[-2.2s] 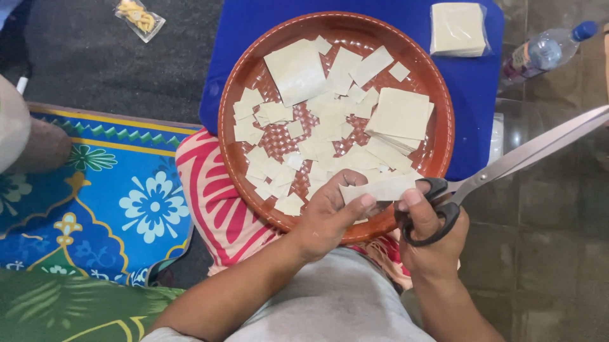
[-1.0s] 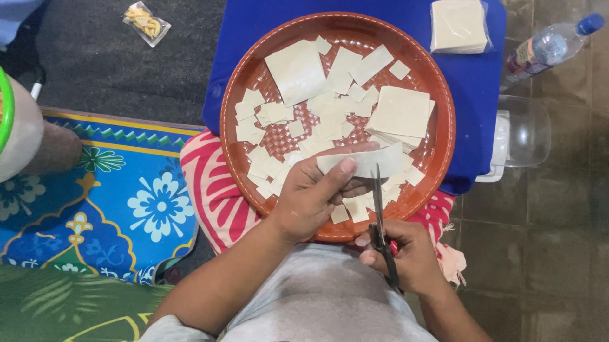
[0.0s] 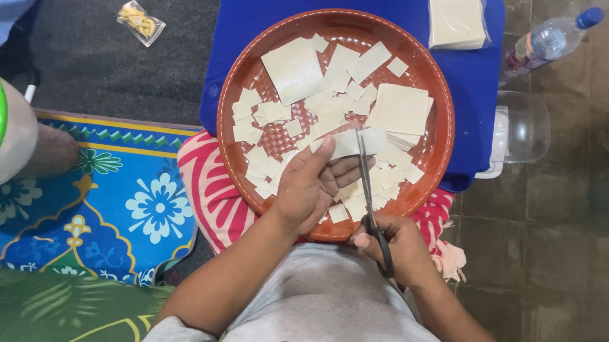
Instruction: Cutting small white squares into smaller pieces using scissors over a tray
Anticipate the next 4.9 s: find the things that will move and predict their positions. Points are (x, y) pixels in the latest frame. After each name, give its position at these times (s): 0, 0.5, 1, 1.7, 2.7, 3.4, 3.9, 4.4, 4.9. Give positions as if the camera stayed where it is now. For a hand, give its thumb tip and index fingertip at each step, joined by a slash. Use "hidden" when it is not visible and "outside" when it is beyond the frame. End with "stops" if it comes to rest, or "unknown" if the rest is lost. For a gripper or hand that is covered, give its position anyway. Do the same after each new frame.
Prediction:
black-handled scissors: (369, 204) (360, 209) (362, 216) (364, 212) (446, 199) (441, 201) (437, 202) (379, 228) (378, 222)
white pastry strip: hidden hidden hidden hidden hidden hidden (342, 169) (353, 152) (375, 168)
left hand: (325, 143)/(353, 137) (325, 139)/(359, 133) (315, 133)/(355, 124) (333, 151)/(361, 143) (317, 141)/(323, 131) (345, 185)/(347, 159) (339, 172)/(341, 162) (328, 151)/(337, 152) (348, 167)/(359, 167)
right hand: (355, 241)/(355, 240) (348, 247)/(353, 250) (351, 255)/(356, 256) (351, 243)/(358, 249) (413, 217)/(406, 228) (410, 212)/(402, 220) (404, 214)/(399, 223) (364, 264)/(369, 250) (360, 256)/(362, 242)

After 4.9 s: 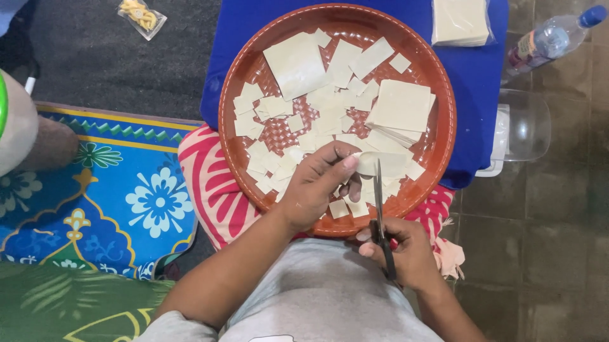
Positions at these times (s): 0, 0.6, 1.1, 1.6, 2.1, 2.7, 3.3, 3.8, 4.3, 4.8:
black-handled scissors: (380, 219) (386, 212) (385, 217) (379, 222) (374, 222) (371, 219) (370, 224) (376, 212) (368, 223) (367, 221)
white pastry strip: (379, 164) (366, 166) (358, 162) (358, 162) (353, 168) (353, 171) (350, 177) (344, 158) (339, 152) (353, 165)
left hand: (351, 163)/(363, 163) (368, 188)/(371, 153) (357, 163)/(369, 155) (348, 167)/(367, 153) (335, 173)/(360, 154) (337, 174)/(359, 158) (339, 179)/(358, 165) (336, 150)/(358, 141) (329, 137)/(357, 125) (343, 148)/(374, 139)
right hand: (361, 252)/(363, 238) (365, 242)/(367, 234) (367, 247)/(373, 241) (366, 260)/(369, 245) (362, 260)/(366, 247) (358, 259)/(363, 248) (352, 264)/(359, 248) (361, 243)/(365, 243) (359, 264)/(364, 257) (356, 260)/(360, 254)

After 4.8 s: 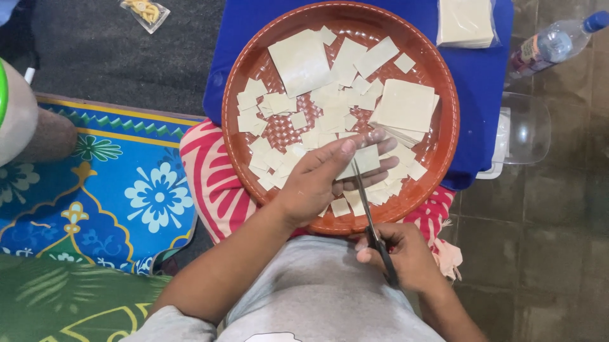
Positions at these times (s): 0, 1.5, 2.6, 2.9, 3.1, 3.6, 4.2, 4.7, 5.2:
black-handled scissors: (369, 219) (442, 196) (451, 194) (453, 194) (452, 195) (454, 195) (453, 196) (451, 205) (428, 177)
white pastry strip: (399, 150) (399, 150) hidden hidden hidden hidden hidden (405, 161) (372, 170)
left hand: (348, 145)/(379, 137) (359, 163)/(366, 157) (404, 157)/(409, 160) (404, 159)/(410, 162) (405, 157)/(412, 162) (417, 159)/(425, 160) (410, 161)/(420, 163) (419, 166)/(422, 164) (345, 146)/(353, 139)
right hand: (357, 258)/(361, 252) (425, 223)/(404, 224) (432, 211)/(412, 218) (433, 210)/(414, 217) (432, 211)/(412, 218) (430, 210)/(415, 219) (426, 213)/(415, 220) (420, 221)/(415, 222) (394, 193)/(393, 183)

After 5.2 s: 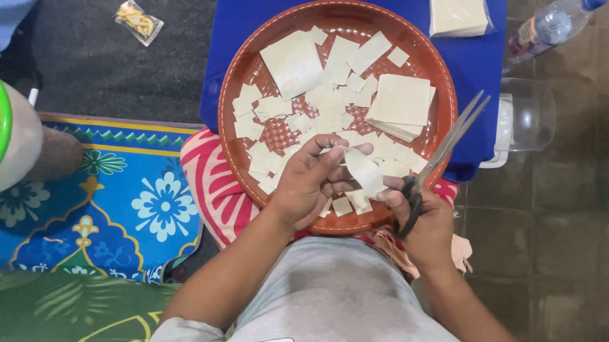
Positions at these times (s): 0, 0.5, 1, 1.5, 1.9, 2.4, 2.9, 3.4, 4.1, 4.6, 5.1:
black-handled scissors: (423, 173) (419, 164) (386, 203) (361, 210) (360, 215) (360, 205) (360, 202) (350, 206) (347, 211) (347, 206) (345, 203)
white pastry strip: (364, 171) (360, 175) (329, 141) (331, 133) (331, 134) (338, 147) (338, 146) (310, 131) (309, 136) (322, 148) (310, 151)
left hand: (336, 148)/(344, 140) (348, 167)/(357, 142) (305, 128)/(333, 109) (308, 126)/(331, 99) (308, 128)/(331, 97) (317, 140)/(341, 112) (315, 139)/(345, 109) (288, 119)/(319, 97) (279, 127)/(326, 96) (300, 136)/(343, 108) (302, 136)/(335, 104)
right hand: (390, 192)/(388, 181) (379, 199)/(391, 191) (361, 239)/(360, 222) (348, 251)/(347, 244) (347, 254)/(346, 248) (343, 244)/(345, 242) (344, 237)/(350, 244) (344, 242)/(342, 246) (341, 247)/(344, 255) (339, 241)/(341, 246) (335, 234)/(343, 247)

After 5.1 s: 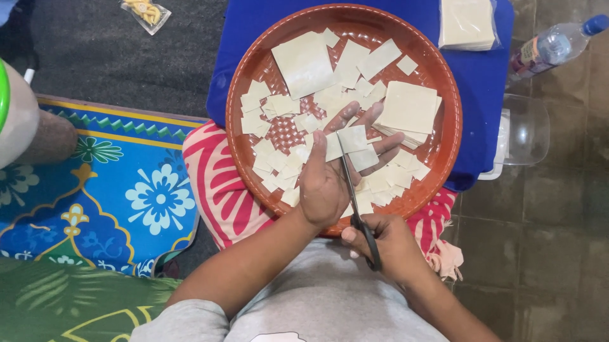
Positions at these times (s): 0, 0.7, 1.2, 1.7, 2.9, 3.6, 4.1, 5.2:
black-handled scissors: (354, 203) (420, 196) (485, 208) (459, 207) (446, 205) (447, 210) (448, 217) (396, 227)
wide white pastry strip: (379, 59) (379, 59) (379, 59) (379, 59) (379, 59) (400, 48) (401, 51) (349, 178)
left hand: (320, 132)/(354, 104) (328, 138)/(327, 120) (314, 176)/(312, 140) (366, 191)/(362, 151) (337, 171)/(330, 130) (400, 63)/(381, 49) (392, 66)/(386, 59) (351, 181)/(367, 175)
right hand: (342, 233)/(349, 246) (389, 218)/(391, 221) (443, 195)/(438, 202) (428, 201)/(433, 201) (423, 201)/(424, 209) (420, 208)/(427, 217) (423, 210)/(432, 212) (365, 244)/(374, 237)

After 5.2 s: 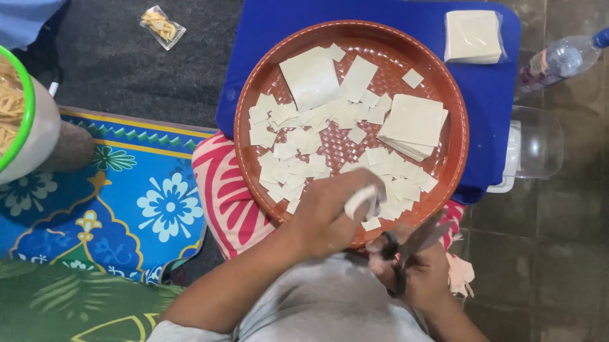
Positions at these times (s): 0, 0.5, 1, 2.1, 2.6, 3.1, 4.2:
black-handled scissors: (406, 250) (380, 233) (381, 241) (392, 244) (378, 230) (358, 229) (382, 234)
wide white pastry strip: (360, 200) (354, 177) (349, 161) (346, 185) (340, 164) (327, 161) (353, 161)
left hand: (362, 206)/(378, 201) (328, 151)/(378, 166) (330, 137)/(347, 144) (350, 161)/(353, 163) (333, 143)/(343, 146) (312, 139)/(321, 133) (348, 152)/(356, 155)
right hand: (375, 267)/(384, 260) (367, 273)/(368, 265) (366, 281)/(371, 272) (380, 283)/(381, 270) (362, 263)/(365, 253) (339, 272)/(354, 255) (367, 268)/(365, 259)

